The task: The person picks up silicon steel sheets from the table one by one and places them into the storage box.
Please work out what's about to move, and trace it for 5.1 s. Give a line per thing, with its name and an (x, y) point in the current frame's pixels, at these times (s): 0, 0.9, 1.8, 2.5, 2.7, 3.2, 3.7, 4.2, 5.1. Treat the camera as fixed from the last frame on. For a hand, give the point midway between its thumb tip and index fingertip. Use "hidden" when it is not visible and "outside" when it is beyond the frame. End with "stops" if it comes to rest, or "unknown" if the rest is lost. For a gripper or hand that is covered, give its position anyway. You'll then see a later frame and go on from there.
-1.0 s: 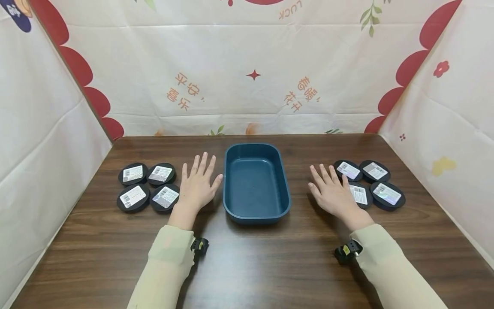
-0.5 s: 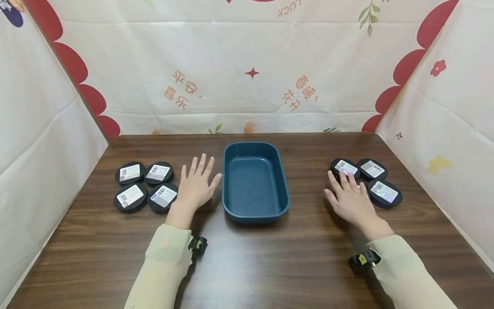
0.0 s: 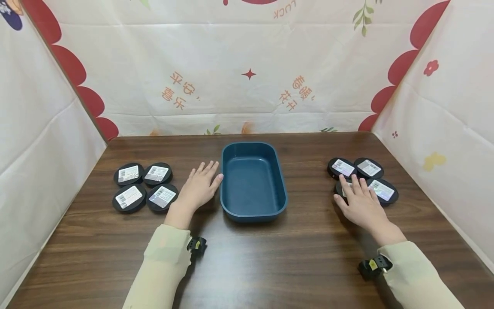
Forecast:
black round steel sheet with white label: (349, 191) (348, 191) (345, 191) (341, 191) (339, 189) (316, 172) (282, 170) (266, 179) (256, 190)
left hand: (228, 169) (231, 176) stops
right hand: (345, 185) (355, 186) (353, 190) (349, 190) (346, 187) (322, 171) (289, 170) (272, 178) (263, 190)

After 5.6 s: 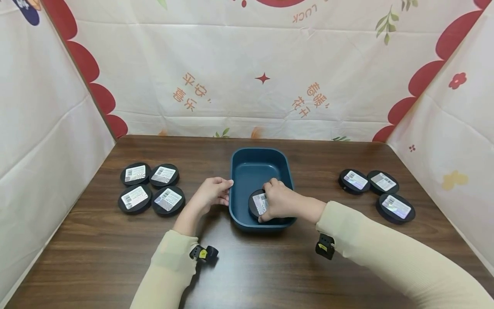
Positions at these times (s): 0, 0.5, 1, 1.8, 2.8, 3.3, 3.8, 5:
right hand: (269, 205) (267, 206) (267, 206) (266, 203) (283, 190) unknown

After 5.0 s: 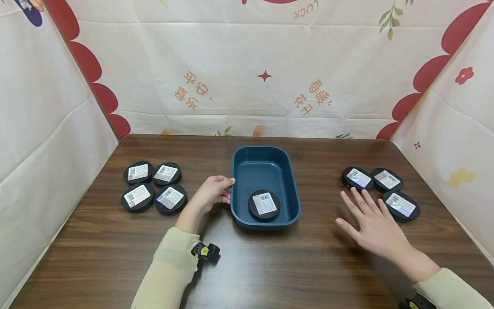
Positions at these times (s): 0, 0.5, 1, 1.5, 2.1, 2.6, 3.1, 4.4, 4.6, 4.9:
right hand: (347, 206) (366, 209) (385, 209) (395, 208) (400, 203) (403, 202) (410, 201) (405, 205) stops

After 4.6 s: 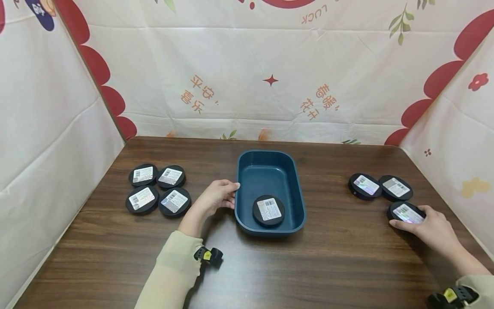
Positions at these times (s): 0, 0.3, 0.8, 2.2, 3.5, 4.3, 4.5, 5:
black round steel sheet with white label: (407, 215) (407, 215) (409, 217) (403, 214) (382, 208) (364, 201) (357, 199) (342, 197)
right hand: (415, 214) (416, 213) (417, 215) (410, 212) (388, 206) (370, 200) (362, 198) (346, 196)

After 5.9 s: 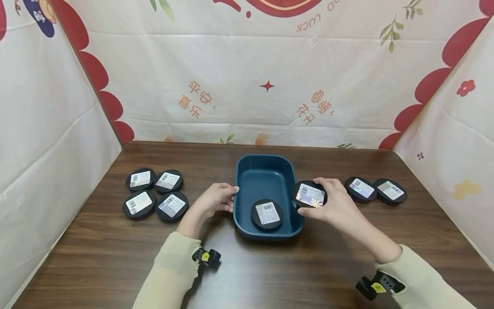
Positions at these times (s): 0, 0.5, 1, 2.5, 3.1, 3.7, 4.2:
black round steel sheet with white label: (310, 195) (291, 193) (280, 194) (268, 209) stops
right hand: (314, 193) (296, 193) (285, 193) (274, 210) (272, 210) stops

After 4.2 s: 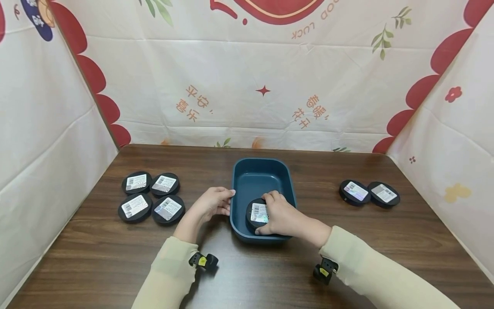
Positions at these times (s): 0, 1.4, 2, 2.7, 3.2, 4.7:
right hand: (266, 214) (276, 205) (285, 204) (299, 202) unknown

